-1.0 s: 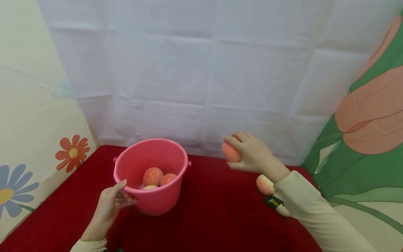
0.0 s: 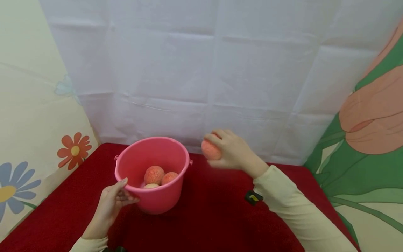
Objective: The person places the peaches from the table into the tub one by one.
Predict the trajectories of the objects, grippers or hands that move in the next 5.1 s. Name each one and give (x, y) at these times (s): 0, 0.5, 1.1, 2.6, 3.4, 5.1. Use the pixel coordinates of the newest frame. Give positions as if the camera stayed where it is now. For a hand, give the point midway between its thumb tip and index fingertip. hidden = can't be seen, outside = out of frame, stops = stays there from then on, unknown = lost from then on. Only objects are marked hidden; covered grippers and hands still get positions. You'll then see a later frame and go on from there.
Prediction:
large pink and yellow peach: (212, 148) (201, 147) (187, 146) (164, 151) (141, 176) (141, 176)
right hand: (208, 151) (197, 149) (182, 148) (156, 152) (173, 155) (223, 168)

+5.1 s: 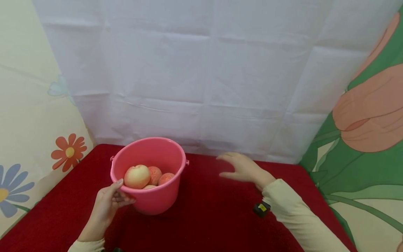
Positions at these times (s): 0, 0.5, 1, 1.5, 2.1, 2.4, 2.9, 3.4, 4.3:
cream peach with pink blush: (265, 184) (265, 184) (265, 184) (265, 184) (265, 184) (264, 182) (264, 181) (265, 177) (263, 171)
right hand: (220, 168) (233, 173) (243, 174) (251, 176) (258, 179) (258, 181) (261, 182) (262, 179) (260, 171)

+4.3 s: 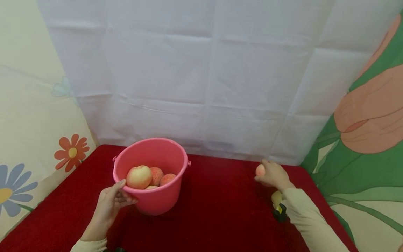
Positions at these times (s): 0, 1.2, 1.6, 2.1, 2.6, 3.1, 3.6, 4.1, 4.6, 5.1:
cream peach with pink blush: (264, 172) (268, 163) (268, 160) (269, 153) (269, 146) (263, 143) (255, 139) (246, 135) (234, 133) (223, 132)
right hand: (261, 172) (265, 163) (265, 160) (266, 154) (266, 147) (261, 143) (253, 139) (242, 135) (230, 133) (218, 133)

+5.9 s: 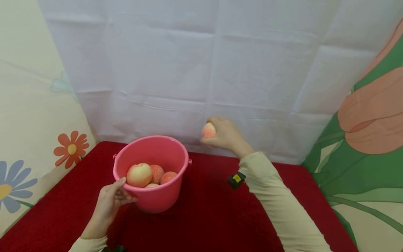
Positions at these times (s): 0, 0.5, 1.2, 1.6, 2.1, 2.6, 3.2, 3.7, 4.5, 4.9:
cream peach with pink blush: (210, 132) (199, 133) (178, 141) (168, 146) (163, 156) (166, 178) stops
right hand: (205, 132) (192, 134) (170, 144) (160, 149) (154, 154) (157, 158) (170, 165) (184, 175) (200, 187) (209, 189)

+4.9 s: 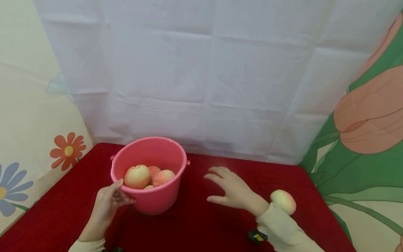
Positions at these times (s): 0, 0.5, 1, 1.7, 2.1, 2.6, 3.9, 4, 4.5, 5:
pale yellow-green peach: (283, 202) (283, 202) (283, 202) (283, 202) (283, 202) (282, 201) (280, 197) (280, 197) (277, 193) (272, 186)
right hand: (207, 190) (221, 191) (236, 195) (255, 199) (268, 199) (275, 204) (274, 197) (273, 196) (271, 192) (266, 185)

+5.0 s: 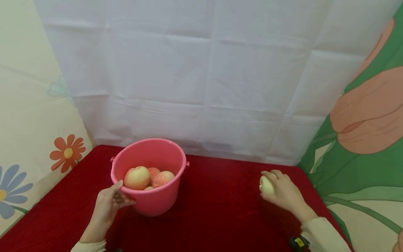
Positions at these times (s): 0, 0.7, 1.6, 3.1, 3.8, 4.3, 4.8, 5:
pale yellow-green peach: (270, 185) (264, 178) (255, 164) (230, 153) (219, 150) (209, 149) (198, 148) (193, 148)
right hand: (265, 186) (259, 178) (251, 166) (224, 156) (212, 154) (202, 152) (190, 153) (185, 152)

